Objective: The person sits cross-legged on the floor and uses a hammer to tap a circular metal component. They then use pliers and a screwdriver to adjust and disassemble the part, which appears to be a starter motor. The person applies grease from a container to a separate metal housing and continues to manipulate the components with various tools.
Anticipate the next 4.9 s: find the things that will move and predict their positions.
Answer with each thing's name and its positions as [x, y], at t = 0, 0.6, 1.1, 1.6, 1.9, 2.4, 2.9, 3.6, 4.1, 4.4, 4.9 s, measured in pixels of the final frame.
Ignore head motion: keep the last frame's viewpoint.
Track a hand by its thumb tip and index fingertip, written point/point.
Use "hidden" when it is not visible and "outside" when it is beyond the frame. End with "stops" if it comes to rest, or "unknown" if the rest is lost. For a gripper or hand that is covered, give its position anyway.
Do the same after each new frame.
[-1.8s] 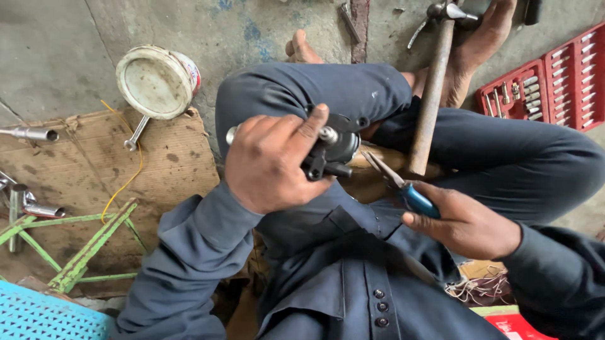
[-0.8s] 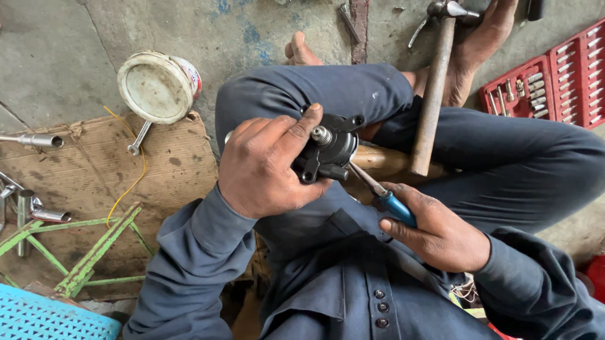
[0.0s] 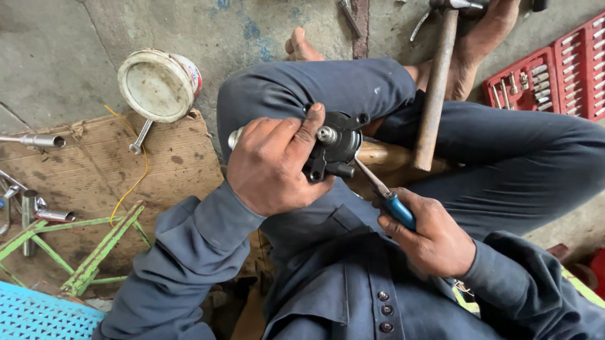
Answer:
black and silver window motor: [320, 143] [322, 140] [324, 138] [334, 145] [343, 158] [369, 162] [376, 164] [334, 89] [334, 81] stops
blue-handled needle-nose pliers: [388, 195] [387, 187] [427, 188] [434, 162] [420, 185] [445, 204] [443, 205] [425, 162] [365, 183] [358, 175] [360, 176]
left hand: [326, 172]/[321, 98] [332, 168]/[334, 112] [339, 166]/[324, 96] [265, 103]/[358, 95] [282, 116]/[366, 102] [296, 114]/[370, 112] [312, 129]/[365, 127] [291, 97]/[309, 48] [295, 86]/[305, 43] [305, 94]/[311, 42] [305, 91]/[316, 43]
right hand: [380, 220]/[380, 205] [387, 215]/[392, 212] [415, 220]/[406, 203] [413, 196]/[406, 175] [397, 245]/[379, 184] [380, 214]/[413, 187] [420, 183]/[443, 167] [416, 200]/[439, 148] [369, 214]/[363, 201] [355, 209]/[348, 190] [358, 208]/[354, 198]

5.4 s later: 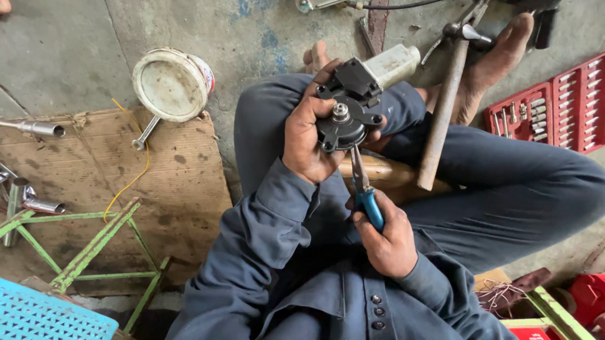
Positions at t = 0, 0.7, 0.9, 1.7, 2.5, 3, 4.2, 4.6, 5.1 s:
left hand: [329, 102]/[344, 59] [332, 109]/[344, 61] [337, 113]/[337, 59] [332, 104]/[335, 59] [330, 102]/[332, 60] [330, 102]/[332, 59] [331, 103]/[336, 63] [335, 108]/[332, 60] [329, 104]/[329, 56]
right hand: [359, 216]/[352, 198] [348, 215]/[347, 212] [352, 216]/[352, 216] [358, 212]/[357, 180] [359, 211]/[361, 172] [360, 211]/[359, 183] [358, 216]/[353, 204] [355, 216]/[353, 211] [364, 214]/[354, 199]

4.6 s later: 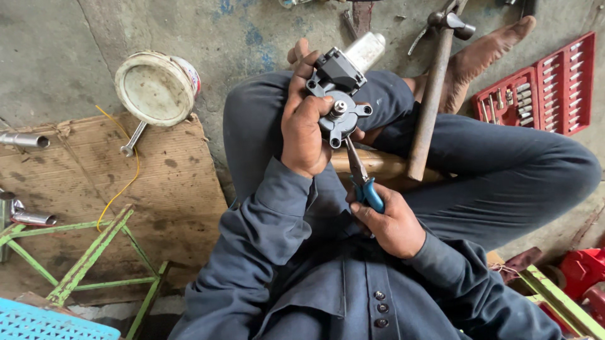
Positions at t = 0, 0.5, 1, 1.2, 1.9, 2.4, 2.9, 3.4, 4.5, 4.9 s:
blue-handled needle-nose pliers: [363, 180] [364, 178] [371, 179] [366, 172] [367, 169] [371, 167] [373, 168] [370, 172] [363, 170] [362, 168]
left hand: [325, 100]/[318, 52] [318, 97]/[315, 49] [313, 100]/[318, 48] [314, 98]/[316, 47] [312, 93]/[317, 48] stops
right hand: [351, 208]/[350, 203] [360, 205]/[349, 191] [370, 218]/[361, 182] [367, 204]/[363, 161] [368, 203]/[361, 165] [373, 201]/[371, 157] [373, 198]/[372, 184] [367, 198]/[364, 193] [360, 195]/[362, 171] [357, 194]/[359, 172]

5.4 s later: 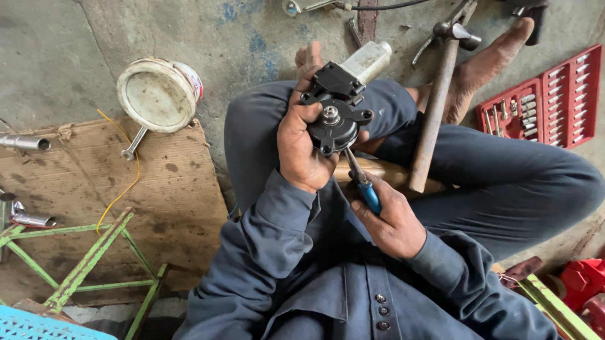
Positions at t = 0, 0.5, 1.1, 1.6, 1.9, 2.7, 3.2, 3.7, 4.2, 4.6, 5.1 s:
black and silver window motor: [340, 92] [342, 93] [343, 94] [341, 95] [341, 94] [350, 99] [352, 104] [380, 120] [410, 151] [467, 69] [469, 55]
blue-handled needle-nose pliers: [363, 184] [362, 186] [363, 188] [361, 189] [363, 190] [363, 198] [501, 120] [496, 89] [508, 87] stops
metal window regulator with cable housing and rail: [312, 4] [312, 4] [312, 4] [312, 4] [312, 4] [312, 4] [312, 4] [312, 4] [312, 4] outside outside
left hand: [315, 106]/[319, 67] [317, 108]/[320, 68] [318, 111]/[321, 69] [319, 108]/[323, 62] [317, 115]/[325, 57] [328, 122]/[334, 62] [336, 122]/[331, 70] [339, 103]/[371, 82] [337, 80]/[354, 93] outside outside
right hand: [355, 204]/[356, 173] [354, 212]/[354, 177] [354, 214]/[356, 182] [352, 211]/[358, 207] [353, 210]/[359, 207] [349, 224]/[353, 223] [491, 149]/[501, 134] [496, 103]/[516, 80] [468, 153]/[420, 147] [514, 90]/[475, 89] [513, 78]/[479, 66]

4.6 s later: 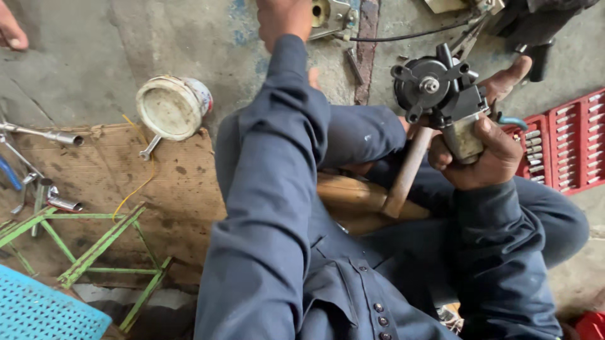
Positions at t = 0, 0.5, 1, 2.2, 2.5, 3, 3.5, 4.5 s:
black and silver window motor: [446, 102] [452, 86] [509, 95] [346, 177] [345, 171] [341, 173] [416, 174] [453, 176]
metal window regulator with cable housing and rail: [321, 15] [327, 18] [380, 14] [334, 143] [332, 143] [334, 148] [347, 154] [348, 153]
left hand: outside [322, 12]/[314, 11] [365, 22]/[368, 20] [307, 136]/[331, 130] [308, 138]/[330, 134] [301, 136]/[317, 147] [303, 138]/[332, 138] [317, 145]/[334, 137]
right hand: [489, 125]/[455, 121] [491, 114]/[461, 100] [535, 138]/[489, 114] [363, 214]/[368, 173] [371, 207]/[368, 166] [377, 209]/[359, 174] [410, 223]/[427, 168] [540, 149]/[512, 114]

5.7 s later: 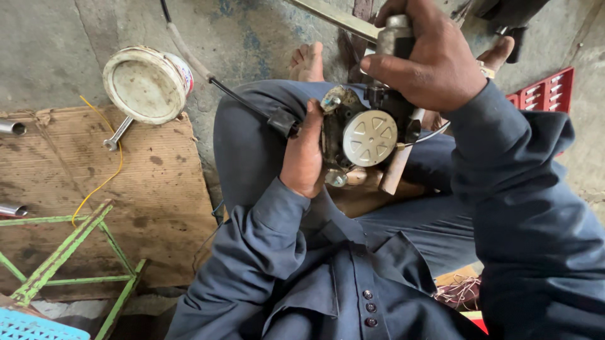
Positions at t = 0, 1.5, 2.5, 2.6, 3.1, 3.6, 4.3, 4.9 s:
black and silver window motor: [380, 109] [507, 8] outside stops
metal window regulator with cable housing and rail: [345, 134] [362, 135] [378, 140] [381, 137] [378, 128] [375, 127] [381, 131] [373, 125]
round white grease tub lid: [144, 86] [144, 86] [179, 93] [173, 96] [130, 92] [131, 71] [133, 39] [133, 39]
left hand: [311, 106]/[339, 104] [357, 145]/[362, 123] [323, 129]/[334, 112] [325, 129]/[335, 112] [328, 118]/[342, 104] [327, 113]/[347, 102] [328, 103]/[353, 96] [340, 100]/[366, 97]
right hand: [369, 64]/[389, 29] outside/[559, 2] [183, 122]/[139, 93] [185, 120]/[137, 85] [162, 113]/[135, 74] [172, 79]/[171, 74] [206, 106]/[209, 95] [349, 178]/[314, 117]

